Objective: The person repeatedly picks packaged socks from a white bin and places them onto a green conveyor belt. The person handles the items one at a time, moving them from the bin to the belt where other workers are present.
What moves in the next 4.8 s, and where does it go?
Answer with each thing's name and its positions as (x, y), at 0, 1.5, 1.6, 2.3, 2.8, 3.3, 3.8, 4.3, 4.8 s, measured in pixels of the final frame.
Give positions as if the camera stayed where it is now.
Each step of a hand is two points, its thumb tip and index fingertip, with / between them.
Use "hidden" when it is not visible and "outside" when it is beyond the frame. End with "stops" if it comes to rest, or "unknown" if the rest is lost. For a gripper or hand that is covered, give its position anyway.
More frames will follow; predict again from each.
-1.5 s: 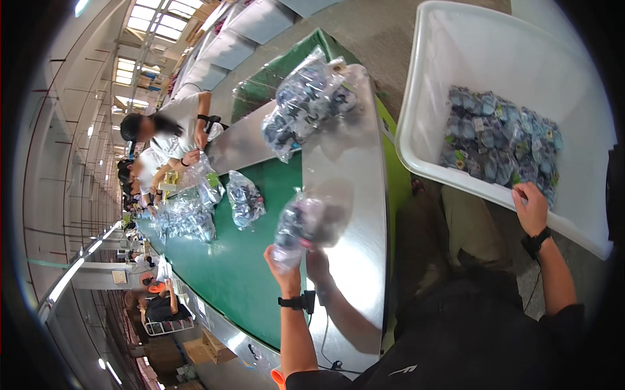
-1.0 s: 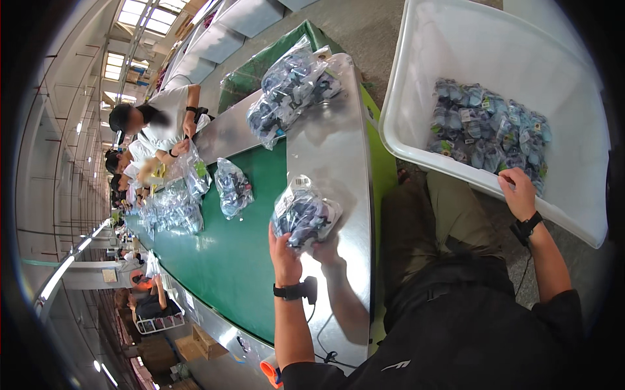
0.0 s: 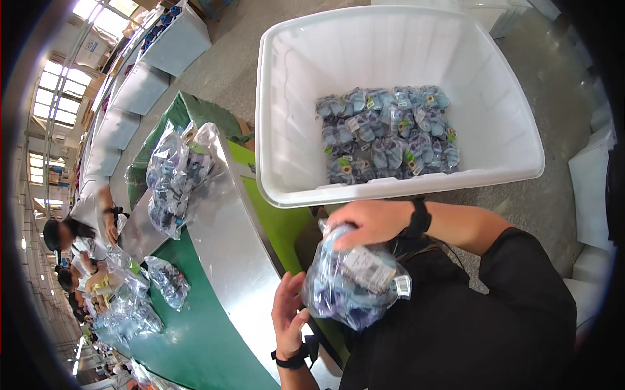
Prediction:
clear bag of blue footwear: (167, 282) (167, 282) (167, 282) (182, 263) (182, 268) (254, 298) (366, 278) (360, 116) (342, 101)
left hand: (307, 310)/(285, 274) (191, 292)/(183, 291) (181, 287)/(176, 292) (202, 263)/(202, 267) (199, 276)/(208, 277) (235, 305)/(236, 298) (317, 276)/(316, 256) (278, 307)/(273, 298) (280, 314)/(275, 306)
right hand: (338, 245)/(331, 235) (382, 169)/(382, 167) (381, 173)/(381, 172) (379, 169)/(379, 169) (373, 173)/(375, 174) (357, 190)/(354, 190) (359, 240)/(352, 230) (398, 103)/(396, 96) (369, 175)/(370, 166)

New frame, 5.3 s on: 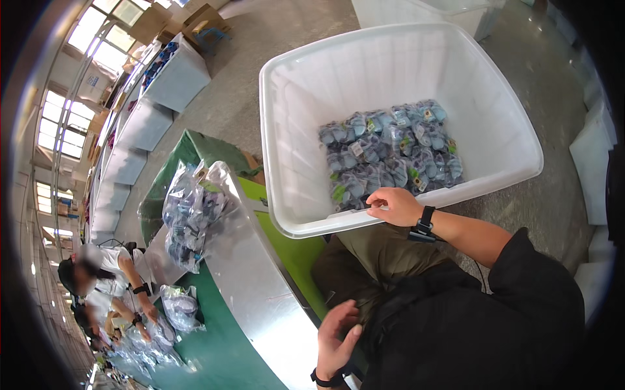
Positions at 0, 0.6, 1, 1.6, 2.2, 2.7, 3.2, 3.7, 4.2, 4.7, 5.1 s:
clear bag of blue footwear: (181, 307) (181, 307) (191, 297) (205, 292) (262, 308) (286, 284) (314, 293) (325, 290) (330, 288) (348, 272) (383, 175)
left hand: (355, 325)/(346, 305) (241, 316)/(231, 311) (196, 314)/(195, 324) (218, 307)/(206, 310) (245, 336)/(236, 333) (270, 316)/(268, 296) (303, 324)/(275, 299) (313, 317)/(284, 297) (310, 312)/(297, 292) (325, 298)/(312, 280) (332, 306)/(321, 288)
right hand: (370, 212)/(372, 203) (380, 200)/(380, 194) (382, 196)/(382, 192) (380, 195)/(382, 193) (375, 201)/(377, 198) (349, 255)/(339, 241) (340, 276)/(322, 264) (353, 276)/(332, 261) (351, 266)/(336, 242) (363, 312)/(332, 302) (410, 189)/(391, 161)

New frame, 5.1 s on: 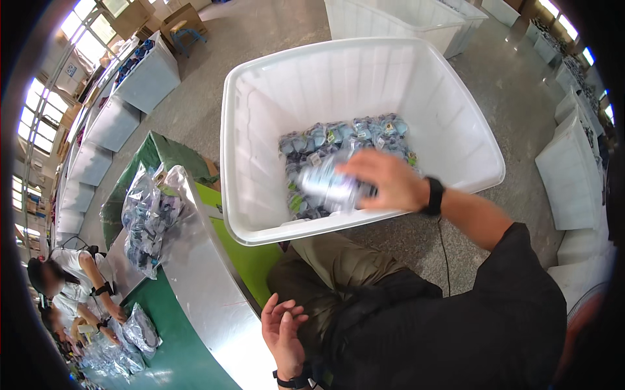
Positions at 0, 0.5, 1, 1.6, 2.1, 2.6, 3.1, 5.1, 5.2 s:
clear bag of blue footwear: (334, 182) (383, 124) hidden hidden hidden hidden hidden hidden hidden
clear bag of blue footwear: (142, 330) (142, 330) (142, 330) (153, 320) (179, 328) (183, 323) (229, 321) (369, 117) (370, 129)
left hand: (286, 314)/(275, 296) (248, 340)/(242, 329) (210, 343)/(207, 337) (164, 318)/(153, 323) (190, 335)/(187, 332) (173, 336)/(179, 333) (210, 353)/(212, 329) (243, 339)/(241, 330) (244, 339)/(241, 330)
right hand: (362, 197)/(343, 169) (374, 170)/(369, 149) (344, 220)/(339, 209) (347, 213)/(345, 205) (345, 211)/(342, 202) (341, 214)/(338, 206) (295, 288)/(281, 273) (391, 105)/(395, 106) (389, 114)/(393, 115)

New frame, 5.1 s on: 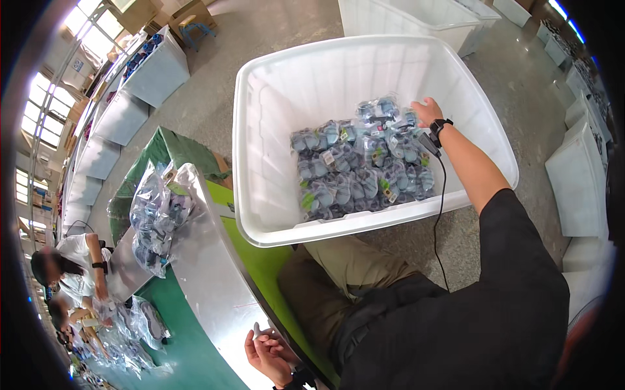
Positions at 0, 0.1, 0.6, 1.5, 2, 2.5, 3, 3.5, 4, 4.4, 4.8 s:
clear bag of blue footwear: (148, 322) (148, 322) (148, 322) (148, 322) (148, 322) (148, 322) (148, 322) (148, 322) (148, 322) (169, 307) (176, 313)
left hand: (253, 339)/(250, 330) (254, 339)/(251, 330) (271, 328)/(265, 317) (262, 317)/(257, 305) (258, 316)/(250, 308) (253, 320)/(250, 317) (221, 340)/(217, 335) (218, 348)/(212, 341) (189, 340)/(188, 336) (171, 322)/(173, 327) (195, 329)/(182, 329)
right hand: (407, 105)/(411, 106) (405, 114)/(409, 115) (345, 202)/(346, 203) (346, 188)/(349, 188) (345, 194)/(349, 193) (345, 195)/(349, 195) (345, 197)/(347, 195) (344, 201)/(345, 199) (343, 207)/(345, 205) stops

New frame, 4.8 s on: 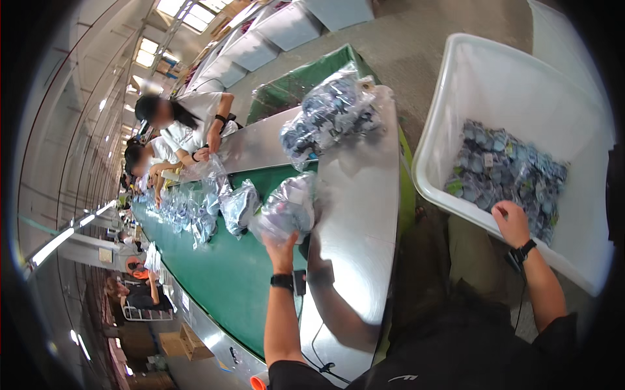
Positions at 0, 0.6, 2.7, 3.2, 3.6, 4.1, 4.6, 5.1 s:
clear bag of blue footwear: (287, 209) (349, 230) hidden hidden hidden hidden hidden hidden
clear bag of blue footwear: (239, 207) (239, 207) (239, 207) (266, 208) (272, 215) (312, 226) (354, 251) (379, 279)
left hand: (292, 233)/(277, 225) (331, 249)/(310, 234) (316, 243)/(310, 235) (250, 221)/(245, 229) (285, 235)/(277, 233) (292, 249)/(280, 251) (332, 274)/(309, 249) (357, 303)/(336, 277)
right hand: (496, 211)/(497, 210) (493, 210)/(493, 209) (503, 218)/(506, 214) (507, 215)/(509, 215) (508, 211)/(509, 212) (504, 212)/(507, 213) (463, 246)/(464, 235) (396, 307)/(402, 253)

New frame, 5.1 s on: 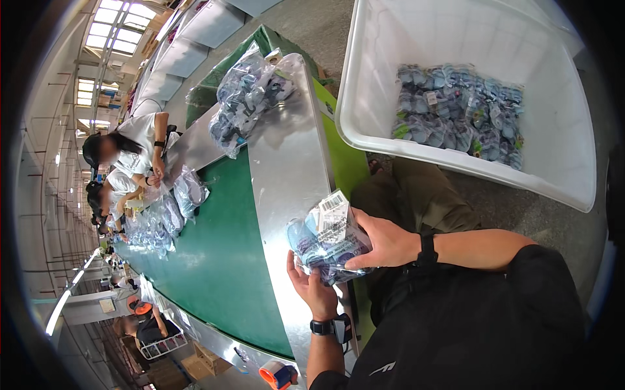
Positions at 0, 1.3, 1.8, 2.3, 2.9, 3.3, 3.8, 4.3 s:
clear bag of blue footwear: (330, 241) (441, 106) (444, 60) hidden hidden hidden hidden hidden
clear bag of blue footwear: (190, 190) (190, 190) (190, 190) (190, 190) (190, 190) (205, 186) (210, 188) (254, 207)
left hand: (316, 270)/(290, 249) (312, 255)/(309, 247) (319, 254)/(314, 243) (321, 256)/(318, 243) (240, 212)/(238, 209) (204, 199)/(195, 209) (226, 203)/(218, 208) (245, 241)/(241, 240)
right hand: (350, 265)/(342, 208) (449, 94)/(451, 98) (460, 50)/(469, 55) (451, 122)/(449, 127) (444, 148)/(445, 142) (449, 148)/(450, 145) (447, 143)/(448, 142) (438, 144)/(441, 143)

